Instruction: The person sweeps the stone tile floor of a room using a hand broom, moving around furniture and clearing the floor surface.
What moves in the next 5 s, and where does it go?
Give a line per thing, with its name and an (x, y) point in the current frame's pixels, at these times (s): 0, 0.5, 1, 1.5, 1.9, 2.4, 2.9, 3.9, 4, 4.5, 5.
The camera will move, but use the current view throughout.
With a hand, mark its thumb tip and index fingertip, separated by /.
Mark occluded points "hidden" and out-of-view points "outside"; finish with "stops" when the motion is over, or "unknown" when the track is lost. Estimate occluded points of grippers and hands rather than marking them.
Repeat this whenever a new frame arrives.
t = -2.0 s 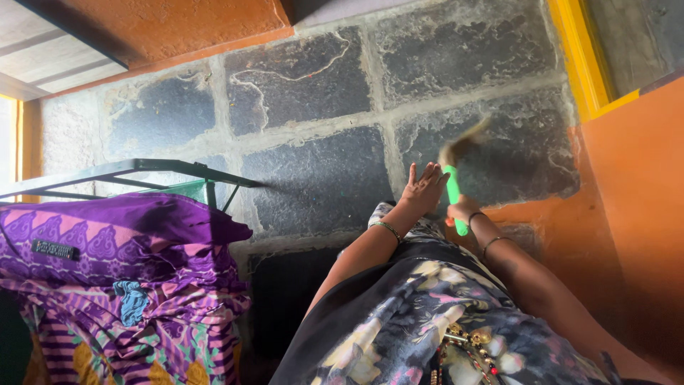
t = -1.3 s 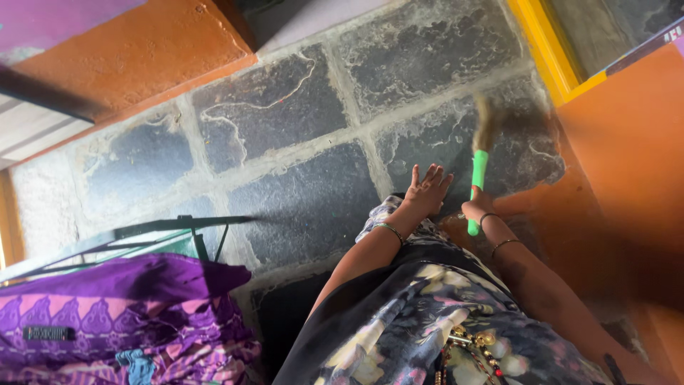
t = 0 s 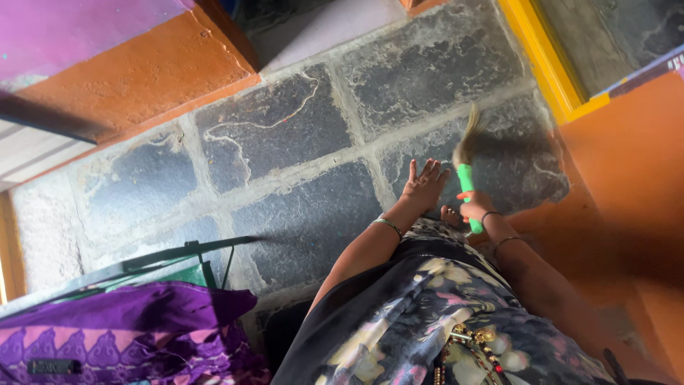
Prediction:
grass hand broom with green handle: (465, 172) (450, 114) (519, 121) (442, 107) (461, 87) (407, 107) (403, 77) (390, 31) (403, 27) (369, 75) (368, 115)
left hand: (436, 196)/(447, 169) (466, 171)/(476, 141) (479, 152)/(483, 122) (484, 151)/(483, 123) (477, 149)/(475, 121) (434, 127)/(427, 100) (413, 122)/(407, 93) (403, 89)/(390, 63) (397, 89)/(386, 63) (402, 89)/(385, 67) (419, 83)/(396, 67)
right hand: (464, 210)/(457, 196) (489, 170)/(479, 141) (521, 157)/(511, 138) (492, 145)/(480, 128) (503, 132)/(494, 108) (444, 139)/(431, 131) (443, 110)/(442, 102) (425, 65)/(426, 58) (427, 59)/(429, 57) (419, 76)/(409, 72) (438, 60)/(422, 82)

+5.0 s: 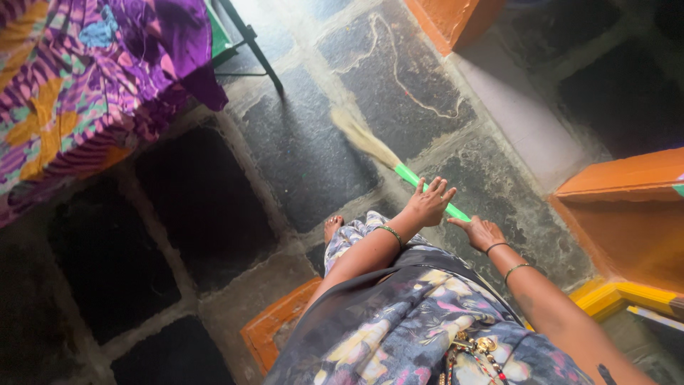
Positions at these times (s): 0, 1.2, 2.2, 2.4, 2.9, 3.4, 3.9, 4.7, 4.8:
grass hand broom with green handle: (403, 171) (376, 171) (362, 151) (381, 138) (415, 169) (391, 118) (444, 107) (441, 72) (454, 77)
left hand: (440, 214)/(453, 188) (390, 198)/(403, 172) (363, 182)/(378, 156) (361, 183)/(378, 159) (371, 189)/(392, 168) (385, 165)/(399, 141) (404, 143)/(419, 118) (431, 131)/(442, 111) (433, 128)/(446, 106)
right hand: (472, 230)/(447, 218) (435, 212)/(415, 208) (401, 191)/(389, 188) (409, 194)/(399, 184) (396, 209)/(398, 195) (387, 162)/(386, 163) (431, 149)/(429, 139) (440, 130)/(439, 122) (447, 129)/(445, 121)

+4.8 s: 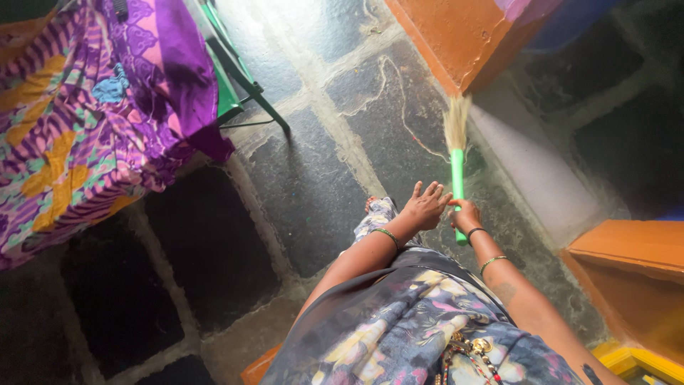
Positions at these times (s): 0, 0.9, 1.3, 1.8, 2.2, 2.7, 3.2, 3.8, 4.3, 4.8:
grass hand broom with green handle: (457, 159) (435, 85) (425, 111) (422, 82) (433, 112) (418, 135) (463, 135) (505, 206) (518, 173) (565, 206)
left hand: (435, 215)/(449, 193) (442, 148)/(456, 125) (441, 130)/(440, 107) (463, 134)/(465, 107) (480, 139)/(472, 113) (478, 150)/(465, 114) (495, 194)/(481, 166) (563, 224)/(556, 193) (596, 208)/(580, 179) (633, 207)/(614, 179)
right hand: (450, 212)/(448, 202) (450, 148)/(451, 143) (438, 147)/(433, 143) (462, 124)/(453, 124) (471, 140)/(472, 142) (490, 157)/(472, 156) (515, 166)/(496, 165) (572, 206)/(559, 214) (595, 193)/(574, 193) (647, 191)/(632, 201)

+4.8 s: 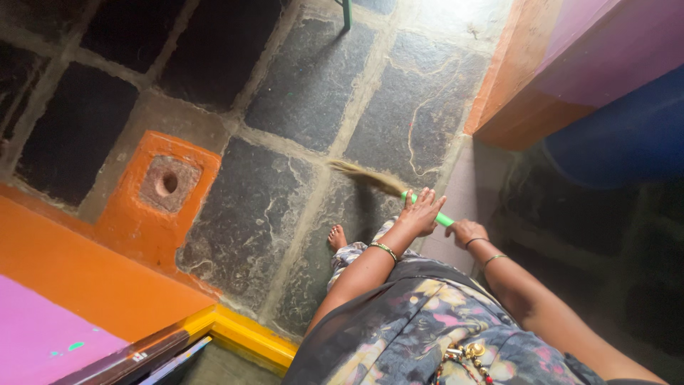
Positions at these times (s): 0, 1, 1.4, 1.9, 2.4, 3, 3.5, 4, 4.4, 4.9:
grass hand broom with green handle: (406, 195) (392, 188) (399, 155) (369, 186) (368, 157) (319, 203) (295, 173) (269, 216) (288, 167) (245, 184)
left hand: (434, 224)/(444, 195) (423, 218)/(425, 190) (416, 215)/(419, 188) (404, 218)/(403, 189) (377, 221)/(379, 193) (343, 236)/(344, 208) (328, 235)/(328, 208) (300, 233)/(297, 204) (293, 230)/(291, 201) (274, 199)/(269, 171)
right hand: (458, 236)/(445, 236) (441, 229)/(426, 225) (432, 211)/(422, 202) (425, 216)/(409, 216) (403, 206)/(392, 199) (374, 233)/(361, 234) (342, 222)/(342, 217) (321, 231)/(319, 231) (323, 215)/(313, 208) (298, 198)/(293, 199)

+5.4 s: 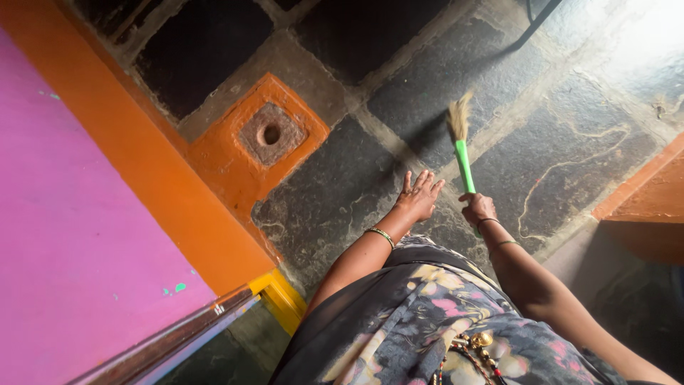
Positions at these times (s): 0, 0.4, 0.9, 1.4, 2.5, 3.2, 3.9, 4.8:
grass hand broom with green handle: (461, 149) (417, 139) (451, 143) (395, 105) (395, 88) (475, 89) (439, 86) (474, 145)
left hand: (431, 205)/(441, 179) (440, 192)/(451, 166) (423, 181)/(436, 156) (395, 169)/(412, 146) (382, 143)/(399, 119) (415, 107)/(435, 83) (428, 80)/(454, 63) (427, 96)/(456, 101)
right hand: (469, 211)/(459, 198) (451, 198)/(442, 188) (454, 199)/(445, 187) (403, 174)/(405, 167) (399, 153)/(395, 143) (450, 133)/(450, 125) (436, 123)/(428, 114) (431, 139)/(432, 145)

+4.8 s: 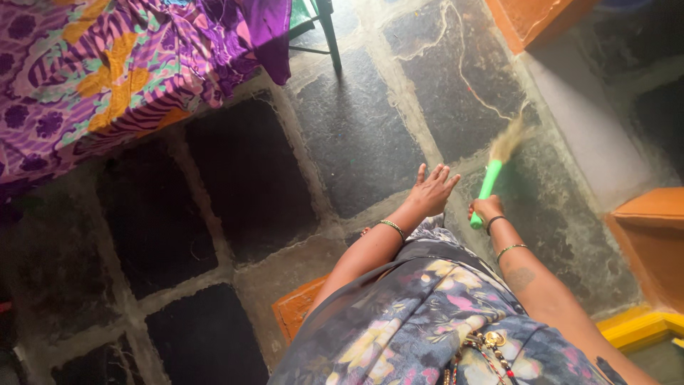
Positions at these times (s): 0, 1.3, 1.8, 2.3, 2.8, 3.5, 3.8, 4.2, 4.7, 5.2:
grass hand broom with green handle: (495, 167) (461, 144) (499, 50) (517, 83) (467, 28) (448, 21) outside outside outside outside
left hand: (440, 198)/(458, 174) (427, 151)/(445, 126) (459, 108)/(478, 84) (472, 96)/(486, 73) (485, 77)/(495, 53) (458, 48)/(473, 25) (458, 30)/(471, 5) (453, 0)/outside (434, 3)/outside outside
right hand: (471, 203)/(473, 202) (445, 146)/(449, 143) (486, 100)/(494, 90) (497, 96)/(497, 96) (485, 86)/(486, 66) (483, 69)/(469, 62) (471, 41)/(465, 32) (463, 26)/(446, 25) (456, 16)/(447, 8) (448, 15)/(436, 13)

